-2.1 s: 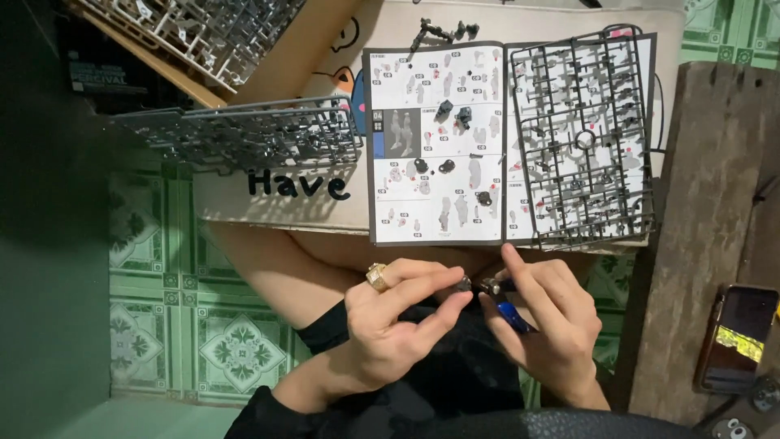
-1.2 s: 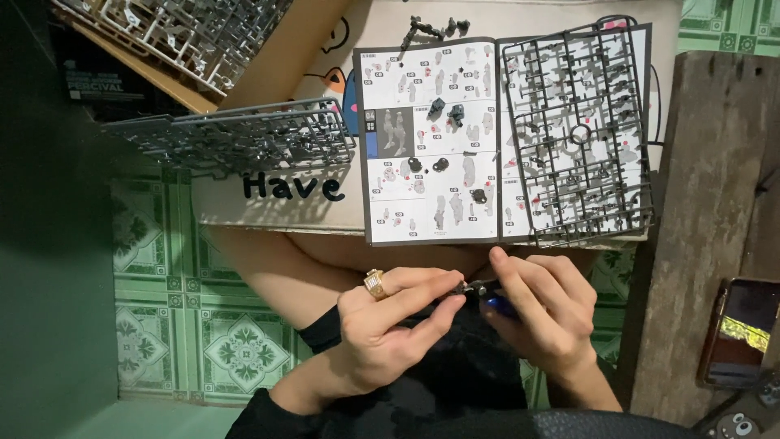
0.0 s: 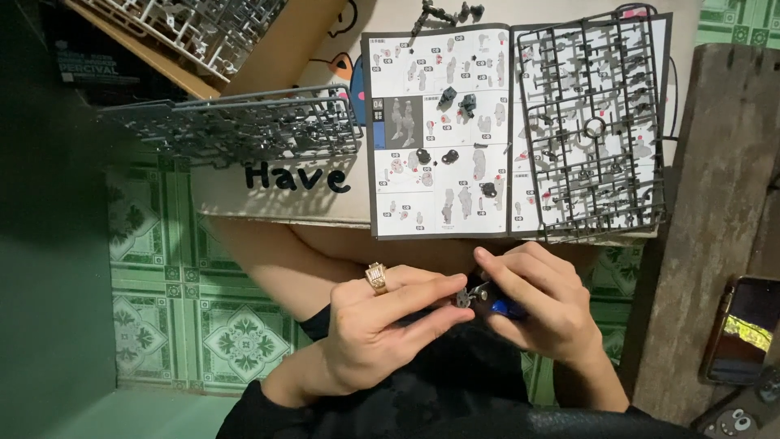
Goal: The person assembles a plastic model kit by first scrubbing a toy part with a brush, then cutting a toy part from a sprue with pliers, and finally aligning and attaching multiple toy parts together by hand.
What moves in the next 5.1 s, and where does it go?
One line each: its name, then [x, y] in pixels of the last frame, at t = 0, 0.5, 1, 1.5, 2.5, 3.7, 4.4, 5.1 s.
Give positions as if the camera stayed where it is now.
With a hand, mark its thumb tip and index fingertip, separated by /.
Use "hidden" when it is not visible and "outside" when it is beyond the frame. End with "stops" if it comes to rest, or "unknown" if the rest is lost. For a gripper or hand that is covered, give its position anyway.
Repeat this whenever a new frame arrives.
blue-handled nippers: [497, 302] [498, 305] [495, 305] [495, 315] [500, 315] [518, 312] [510, 290] [515, 283]
left hand: [464, 316]/[456, 278] [462, 315]/[455, 281] [459, 313]/[451, 281] [457, 317]/[449, 281] [453, 321]/[448, 286] [442, 307]/[446, 289] [449, 317]/[456, 295] [450, 311]/[455, 284]
right hand: [486, 303]/[481, 248] [480, 303]/[484, 251] [482, 306]/[482, 254] [486, 314]/[478, 258] [496, 320]/[485, 257] [491, 314]/[483, 261] [475, 293]/[468, 281] [480, 292]/[477, 288]

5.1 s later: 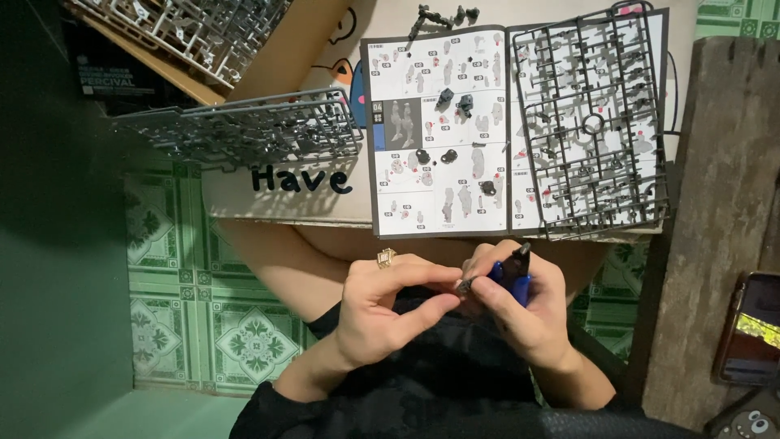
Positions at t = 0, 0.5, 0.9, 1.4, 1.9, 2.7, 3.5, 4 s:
blue-handled nippers: [514, 274] [510, 306] [496, 318] [496, 310] [505, 312] [503, 265] [549, 273] [504, 274]
small dark grey plastic part: [466, 285] [465, 288] [467, 294] [458, 298] [450, 301] hidden [434, 178] [434, 178]
small dark grey plastic part: [487, 188] [487, 188] [487, 188] [487, 188] [487, 188] [487, 188] [479, 223] [473, 246]
left hand: [450, 301]/[454, 275] [447, 295]/[446, 281] [456, 305]/[453, 292] [453, 292]/[454, 281] [437, 306]/[441, 285] [415, 218]/[414, 206] [501, 197]/[500, 179] [461, 259]/[464, 237]
right hand: [480, 283]/[477, 280] [481, 295]/[494, 249] [470, 306]/[493, 257] [473, 305]/[476, 258] [489, 304]/[489, 252] [486, 264]/[492, 223] [528, 274]/[530, 227] [488, 273]/[490, 219]

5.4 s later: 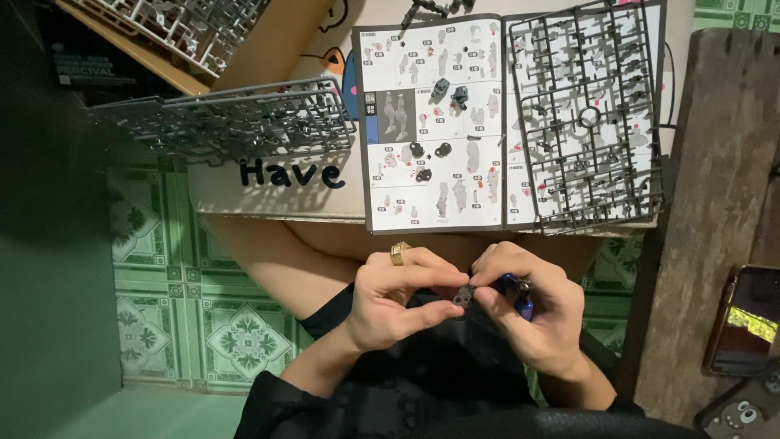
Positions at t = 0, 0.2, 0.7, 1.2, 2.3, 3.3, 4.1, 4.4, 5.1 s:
blue-handled nippers: [520, 296] [521, 296] [523, 296] [530, 285] [506, 275] [509, 266] [566, 274] [561, 287] [562, 287]
small dark grey plastic part: [463, 295] [464, 297] [464, 288] [455, 286] [463, 284] [422, 152] [414, 180] stops
small dark grey plastic part: [416, 150] [416, 150] [416, 150] [416, 150] [416, 150] hidden [454, 218] [478, 243] [489, 265]
left hand: [457, 311]/[462, 279] [458, 312]/[461, 280] [449, 298]/[454, 279] [446, 291]/[449, 273] [459, 290]/[455, 272] [424, 158]/[421, 144] [447, 237]/[455, 243] [468, 266]/[472, 274] [500, 334]/[513, 293]
right hand: [476, 291]/[481, 279] [476, 292]/[481, 280] [481, 292]/[479, 280] [491, 284]/[484, 267] [474, 281]/[464, 277] [494, 289]/[483, 228] [554, 276]/[556, 216] [516, 283]/[515, 265] [525, 317]/[523, 309]

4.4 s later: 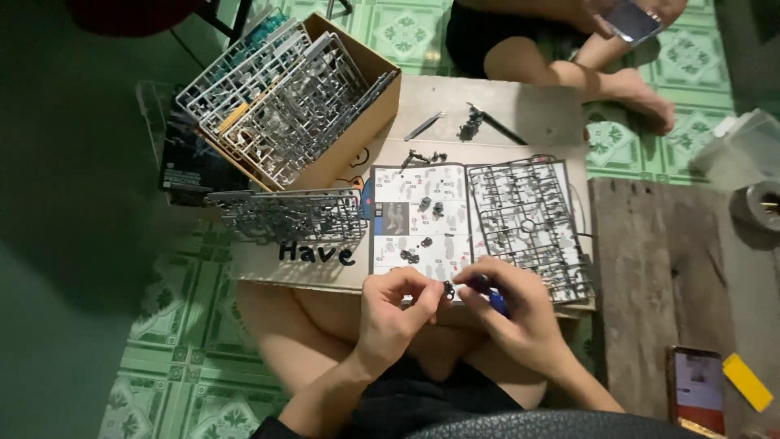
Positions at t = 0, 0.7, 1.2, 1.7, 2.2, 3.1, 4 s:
blue-handled nippers: [494, 296] [492, 293] [536, 291] [520, 312] [512, 307] [483, 236] [490, 233]
small dark grey plastic part: [448, 290] [461, 309] [458, 324] [457, 326] [455, 321] [409, 241] hidden
left hand: [436, 288]/[440, 297] [456, 327]/[461, 293] [456, 341]/[458, 309] [457, 344]/[461, 312] [456, 342]/[458, 310] [405, 246]/[407, 239] [431, 236]/[430, 227]
right hand: [466, 295]/[464, 283] [471, 314]/[471, 311] [514, 308]/[500, 303] [496, 326]/[484, 320] [490, 321]/[478, 318] [468, 241]/[468, 237] [475, 238]/[473, 233]

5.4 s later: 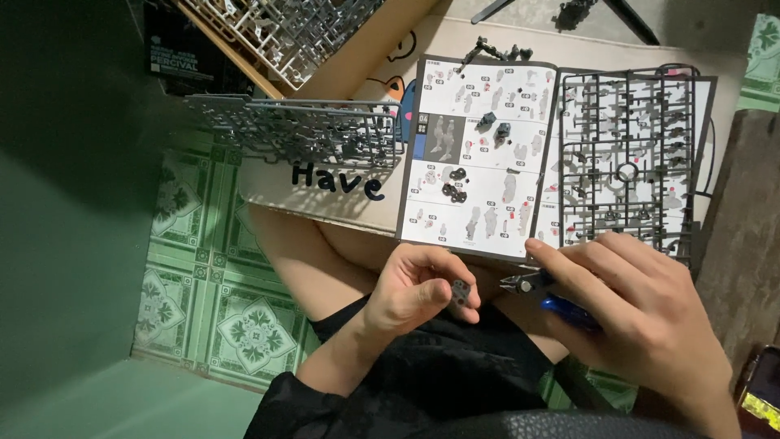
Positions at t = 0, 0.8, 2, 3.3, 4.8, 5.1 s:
blue-handled nippers: [551, 296] [524, 323] [514, 315] [532, 311] [622, 213] [622, 213]
small dark grey plastic part: [461, 291] [457, 294] [462, 308] [456, 312] hidden hidden
left hand: [439, 285]/[467, 279] [455, 294]/[446, 293] [435, 316]/[449, 308] [436, 329]/[445, 311] [452, 200]/[453, 187] [455, 207]/[455, 178]
right hand: [541, 311]/[532, 240] [527, 339]/[498, 269] [524, 324]/[504, 257] [519, 310]/[520, 254] [700, 352]/[712, 341] outside

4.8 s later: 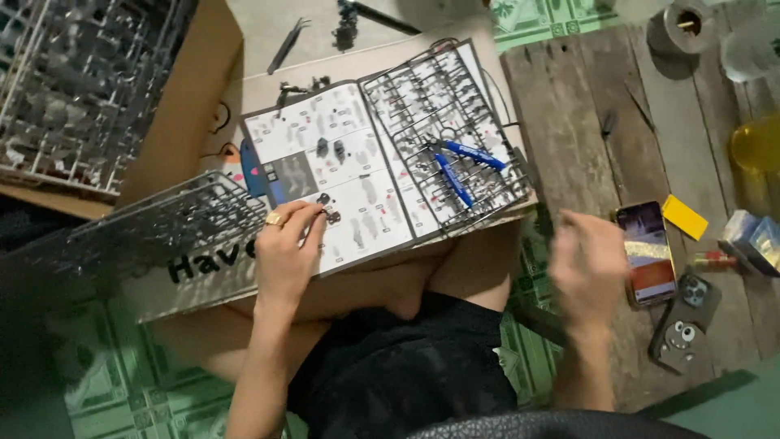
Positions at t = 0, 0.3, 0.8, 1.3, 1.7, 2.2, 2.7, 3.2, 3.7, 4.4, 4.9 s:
right hand: [566, 232]/[568, 219] [687, 266]/[684, 249] [686, 255]/[692, 238] [684, 254]/[694, 235] [686, 256]/[701, 235] [683, 255]/[694, 237] [692, 256]/[704, 236] [682, 257]/[694, 239] [699, 257]/[711, 242] [424, 385]/[405, 370] [387, 356]/[353, 326]

